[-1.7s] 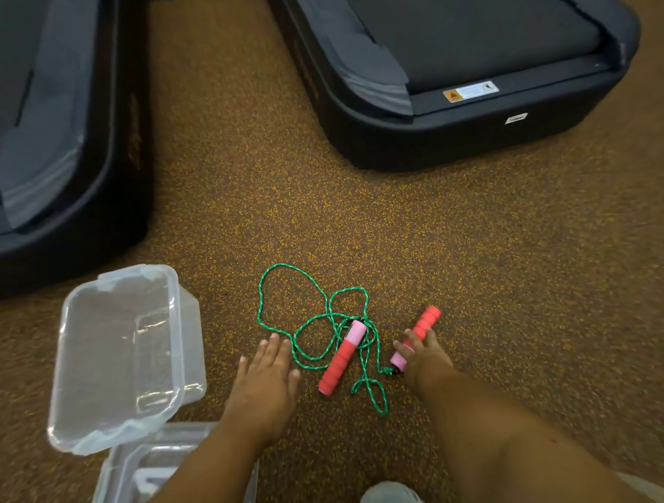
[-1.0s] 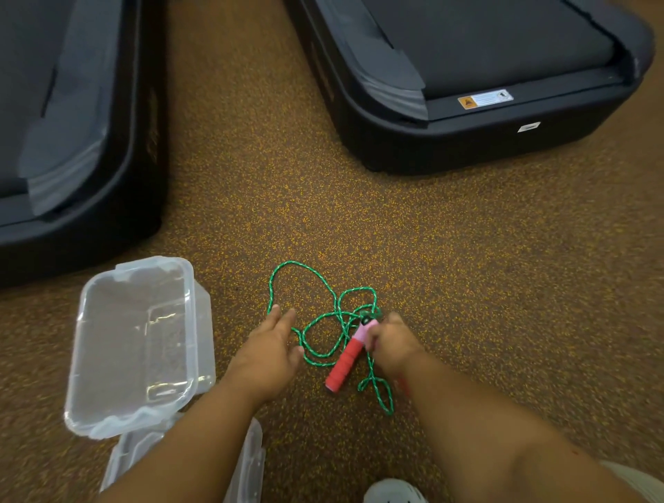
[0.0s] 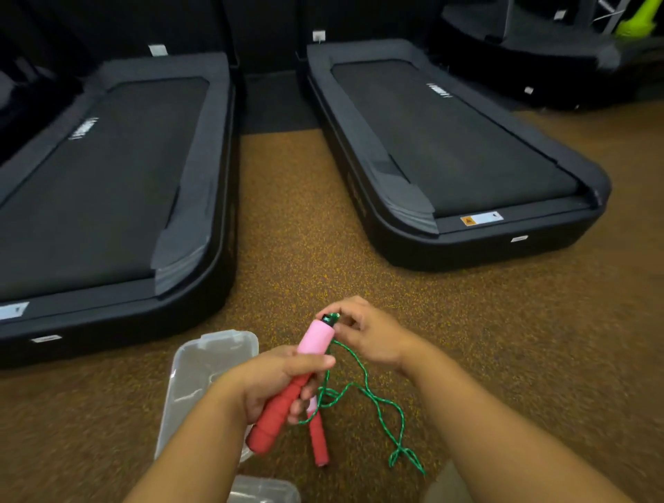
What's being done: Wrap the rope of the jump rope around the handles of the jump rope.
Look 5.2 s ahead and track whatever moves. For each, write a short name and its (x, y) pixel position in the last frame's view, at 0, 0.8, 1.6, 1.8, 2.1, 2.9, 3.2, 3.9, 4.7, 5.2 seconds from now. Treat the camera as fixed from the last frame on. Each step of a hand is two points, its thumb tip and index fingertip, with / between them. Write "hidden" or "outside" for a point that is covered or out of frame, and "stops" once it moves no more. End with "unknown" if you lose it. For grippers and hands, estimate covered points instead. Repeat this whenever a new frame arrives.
green jump rope with red and pink handles: (306, 373) outside outside outside outside (152, 497) outside outside (200, 358) (173, 407)
left hand: (340, 364)/(322, 377) outside/(391, 491) outside outside/(318, 423) outside/(285, 380) (147, 441)/(193, 300) (183, 445)/(231, 358) (296, 496)/(336, 424) (239, 313)/(282, 256) (222, 346)/(272, 275)
right hand: (331, 327)/(317, 317) (321, 354)/(301, 365) (266, 331)/(266, 364) (231, 346)/(206, 345) (262, 365)/(225, 332) (267, 491)/(279, 468) outside (289, 348)/(296, 350) (279, 302)/(286, 311) (255, 386)/(248, 363)

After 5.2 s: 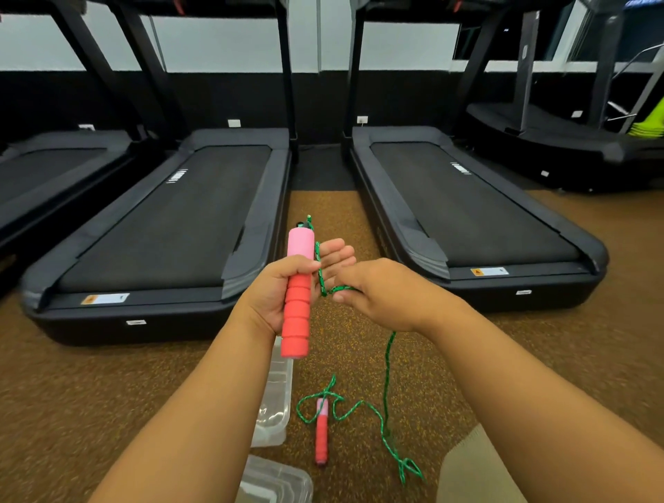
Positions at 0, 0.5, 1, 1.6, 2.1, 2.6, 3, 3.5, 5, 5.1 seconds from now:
green jump rope with red and pink handles: (300, 294) (306, 301) (308, 305) (308, 305) (288, 275) (293, 293) (302, 312) (309, 311) (302, 289) (303, 292)
left hand: (325, 268)/(343, 251) (336, 277)/(338, 273) (346, 289)/(368, 285) (339, 283)/(362, 290) (313, 243)/(344, 224) (317, 255)/(341, 247) (336, 288)/(360, 282) (341, 282)/(366, 282) (323, 266)/(339, 252) (326, 271)/(340, 269)
right hand: (332, 296)/(327, 291) (333, 286)/(336, 287) (350, 260)/(348, 262) (351, 271)/(346, 276) (353, 276)/(345, 279) (332, 319)/(331, 314) (346, 274)/(350, 272) (358, 256)/(353, 259) (341, 267)/(342, 266) (344, 262)/(345, 261)

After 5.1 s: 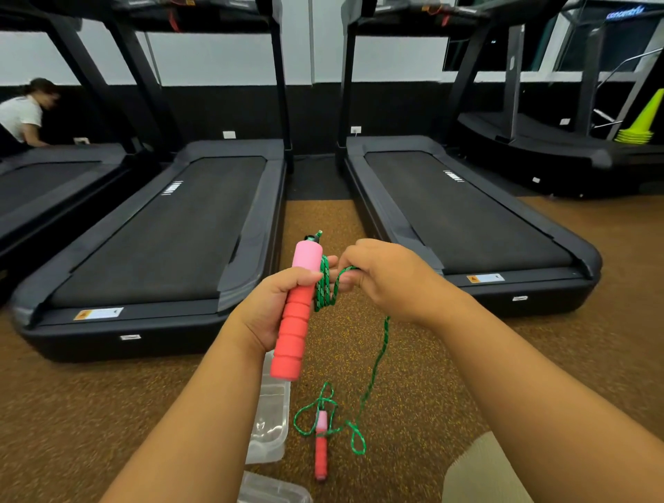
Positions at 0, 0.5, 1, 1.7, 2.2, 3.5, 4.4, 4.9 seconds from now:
green jump rope with red and pink handles: (300, 305) (303, 318) (296, 299) (261, 278) (266, 277) (288, 297) (273, 292) (283, 291)
left hand: (323, 283)/(336, 281) (339, 286)/(361, 284) (321, 261)/(357, 250) (271, 241)/(293, 224) (281, 242)/(298, 229) (312, 264)/(336, 246) (287, 249)/(316, 241) (298, 252)/(327, 242)
right hand: (340, 274)/(341, 273) (352, 248)/(351, 251) (348, 257)/(342, 260) (327, 292)/(325, 289) (320, 296)/(327, 294) (338, 261)/(322, 256) (330, 284)/(324, 247) (342, 259)/(337, 259)

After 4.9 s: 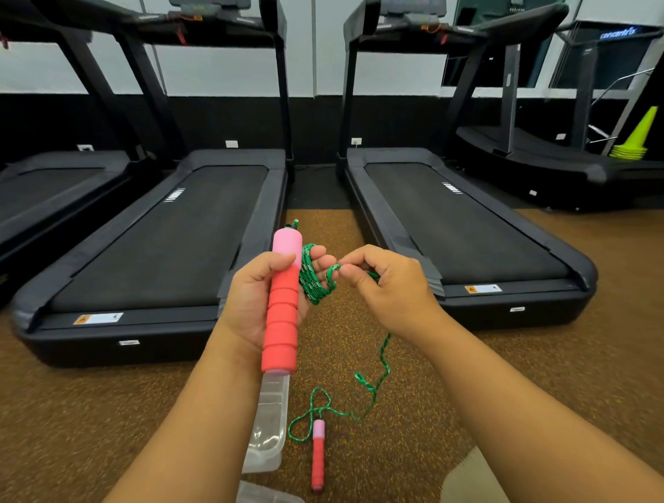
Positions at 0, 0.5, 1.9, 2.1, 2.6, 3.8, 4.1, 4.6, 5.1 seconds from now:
green jump rope with red and pink handles: (285, 297) (278, 290) (287, 271) (270, 248) (273, 269) (270, 261) (264, 238) (243, 245) (274, 292)
left hand: (301, 259)/(328, 249) (287, 248)/(315, 236) (305, 232)/(344, 222) (279, 206)/(311, 190) (287, 236)/(302, 219) (283, 219)/(332, 207) (268, 192)/(300, 178) (245, 204)/(272, 190) (293, 259)/(322, 258)
right hand: (343, 267)/(337, 267) (305, 354)/(311, 350) (332, 247)/(317, 251) (323, 271)/(317, 284) (310, 295)/(318, 297) (343, 248)/(333, 265) (329, 274)/(318, 293) (320, 317)/(327, 331) (337, 286)/(306, 287)

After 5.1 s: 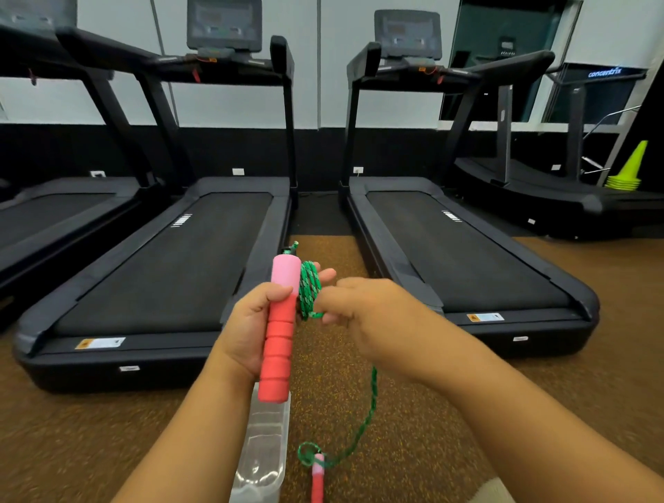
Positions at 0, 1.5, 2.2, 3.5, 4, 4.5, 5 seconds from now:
green jump rope with red and pink handles: (282, 322) (287, 296) (298, 321) (295, 288) (298, 287) (313, 293) (313, 285)
left hand: (301, 290)/(328, 289) (301, 258)/(325, 239) (323, 297)/(349, 292) (306, 248)/(337, 234) (309, 259)/(322, 242) (341, 271)/(349, 263) (341, 261)/(350, 255)
right hand: (342, 316)/(313, 318) (316, 328)/(331, 342) (334, 291)/(347, 286) (329, 288)/(323, 291) (319, 301)/(323, 300) (346, 258)/(344, 255) (355, 238)/(350, 236)

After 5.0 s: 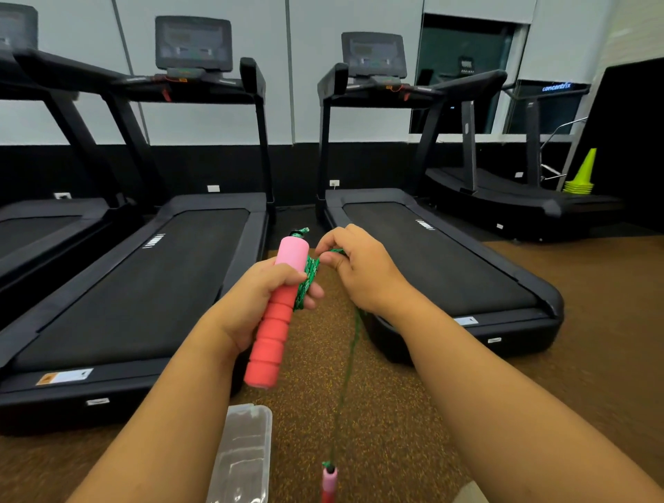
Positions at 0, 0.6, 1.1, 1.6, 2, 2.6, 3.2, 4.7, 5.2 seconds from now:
green jump rope with red and pink handles: (282, 304) (272, 294) (268, 282) (265, 288) (264, 302) (261, 316) (260, 288) (257, 325) (259, 298)
left hand: (306, 279)/(318, 272) (292, 259)/(327, 260) (278, 244)/(320, 231) (277, 253)/(298, 242) (279, 269)/(293, 292) (287, 284)/(326, 297) (267, 249)/(305, 231) (282, 302)/(313, 297) (265, 262)/(302, 244)
right hand: (322, 255)/(318, 254) (326, 245)/(314, 254) (311, 275)/(302, 270) (302, 315)/(293, 304) (295, 304)/(308, 295) (322, 237)/(319, 237) (303, 289)/(295, 295) (320, 256)/(309, 262) (303, 297)/(294, 296)

